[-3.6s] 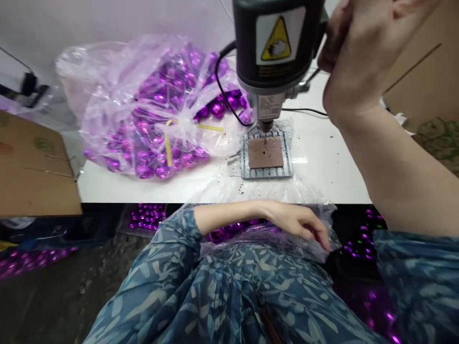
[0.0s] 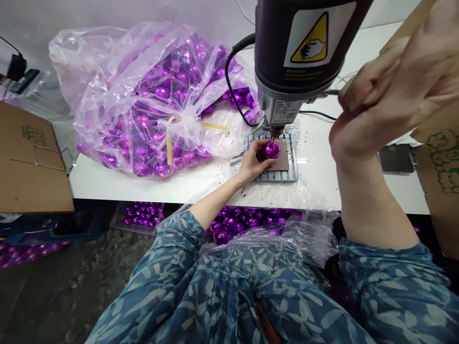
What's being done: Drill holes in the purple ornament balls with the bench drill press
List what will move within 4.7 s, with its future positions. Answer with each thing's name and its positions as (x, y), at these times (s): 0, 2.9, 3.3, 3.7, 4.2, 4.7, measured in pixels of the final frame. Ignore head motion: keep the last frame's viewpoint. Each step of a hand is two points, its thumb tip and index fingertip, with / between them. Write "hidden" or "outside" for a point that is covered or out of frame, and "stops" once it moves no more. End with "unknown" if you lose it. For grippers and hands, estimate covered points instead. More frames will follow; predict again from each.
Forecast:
drill press feed lever: hidden (340, 79) (340, 80) (339, 80) (338, 81) (334, 90)
shiny purple ornament ball: hidden (229, 120) (251, 150) (265, 146) (270, 150) (272, 149)
left hand: (276, 160)/(270, 142) (226, 112)/(230, 108) (252, 152)/(251, 140) (269, 154)/(263, 138) (274, 158)/(268, 142) (276, 158)/(270, 142)

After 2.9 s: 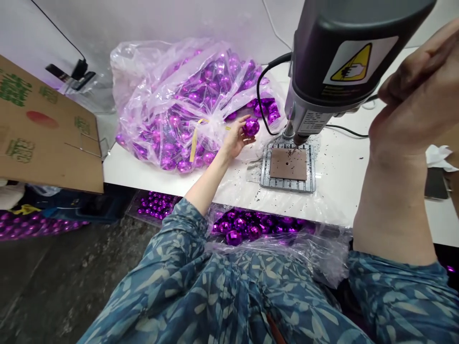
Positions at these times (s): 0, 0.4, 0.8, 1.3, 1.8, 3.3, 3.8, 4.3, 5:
drill press feed lever: (372, 98) (372, 99) (374, 100) (372, 101) (368, 107) hidden (372, 99) (378, 92) (373, 98)
shiny purple ornament ball: (251, 127) (270, 157) (284, 155) (288, 159) (290, 159) (284, 179) hidden hidden hidden
left hand: (250, 120)/(253, 117) (272, 158)/(271, 147) (287, 163)/(282, 147) (291, 168)/(287, 151) (293, 168)/(289, 151) (294, 189)/(286, 174) (257, 144)/(263, 142) (267, 118)/(264, 108) (278, 161)/(275, 151)

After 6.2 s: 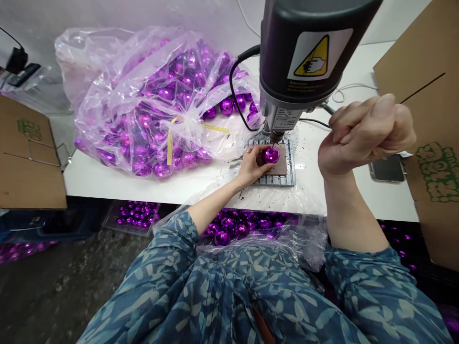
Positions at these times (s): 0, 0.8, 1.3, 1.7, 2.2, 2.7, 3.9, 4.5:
drill press feed lever: (329, 109) (333, 98) (337, 94) (340, 87) (338, 91) (335, 95) (333, 100) (336, 95)
shiny purple ornament ball: hidden hidden hidden hidden (226, 124) (255, 151) (270, 154) (272, 155)
left hand: (273, 164)/(269, 148) (272, 169)/(264, 155) (235, 156)/(239, 155) (239, 108)/(241, 102) (222, 115)/(224, 116) (255, 153)/(250, 144) (274, 164)/(268, 147) (276, 163)/(269, 147)
right hand: (386, 101)/(369, 133) outside/(399, 52) outside/(390, 56) unknown

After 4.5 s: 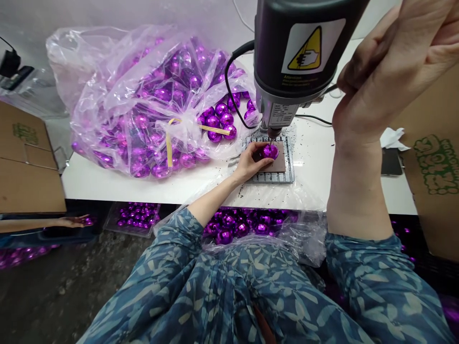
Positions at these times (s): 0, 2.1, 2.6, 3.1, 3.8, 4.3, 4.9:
shiny purple ornament ball: (229, 133) (229, 133) (229, 133) (234, 127) (245, 140) (255, 149) (264, 150)
left hand: (274, 160)/(267, 145) (270, 162)/(262, 149) (265, 228)/(266, 221) (237, 134)/(241, 125) (236, 133)/(245, 134) (258, 155)/(253, 139) (267, 155)/(263, 141)

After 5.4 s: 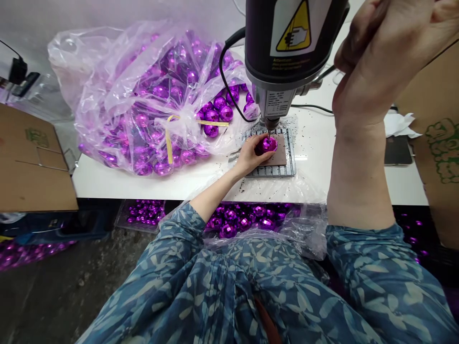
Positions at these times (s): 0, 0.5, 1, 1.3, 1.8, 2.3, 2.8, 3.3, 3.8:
drill press feed lever: (326, 73) (320, 87) (319, 92) (319, 91) (322, 84) (324, 77) (328, 69) (326, 72) (326, 73)
shiny purple ornament ball: (269, 144) (269, 144) (269, 145) (270, 145) (256, 216) hidden hidden hidden hidden
shiny purple ornament ball: (226, 114) (226, 114) (226, 114) (226, 114) (226, 114) (226, 113) (227, 111) (259, 142) (268, 144)
left hand: (275, 152)/(271, 137) (275, 152)/(272, 137) (275, 152)/(272, 137) (274, 152)/(271, 136) (261, 220)/(264, 208) (231, 125)/(240, 120) (230, 109)/(228, 104) (261, 145)/(253, 137) (270, 152)/(263, 139)

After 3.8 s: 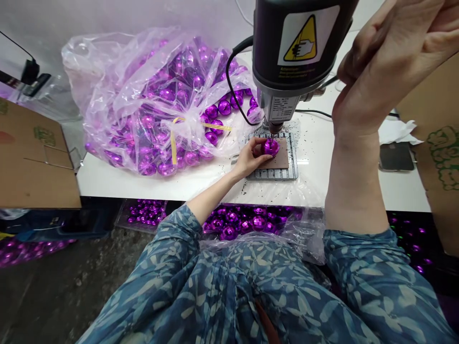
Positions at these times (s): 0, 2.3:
left hand: (273, 155)/(266, 142) (228, 126)/(231, 123)

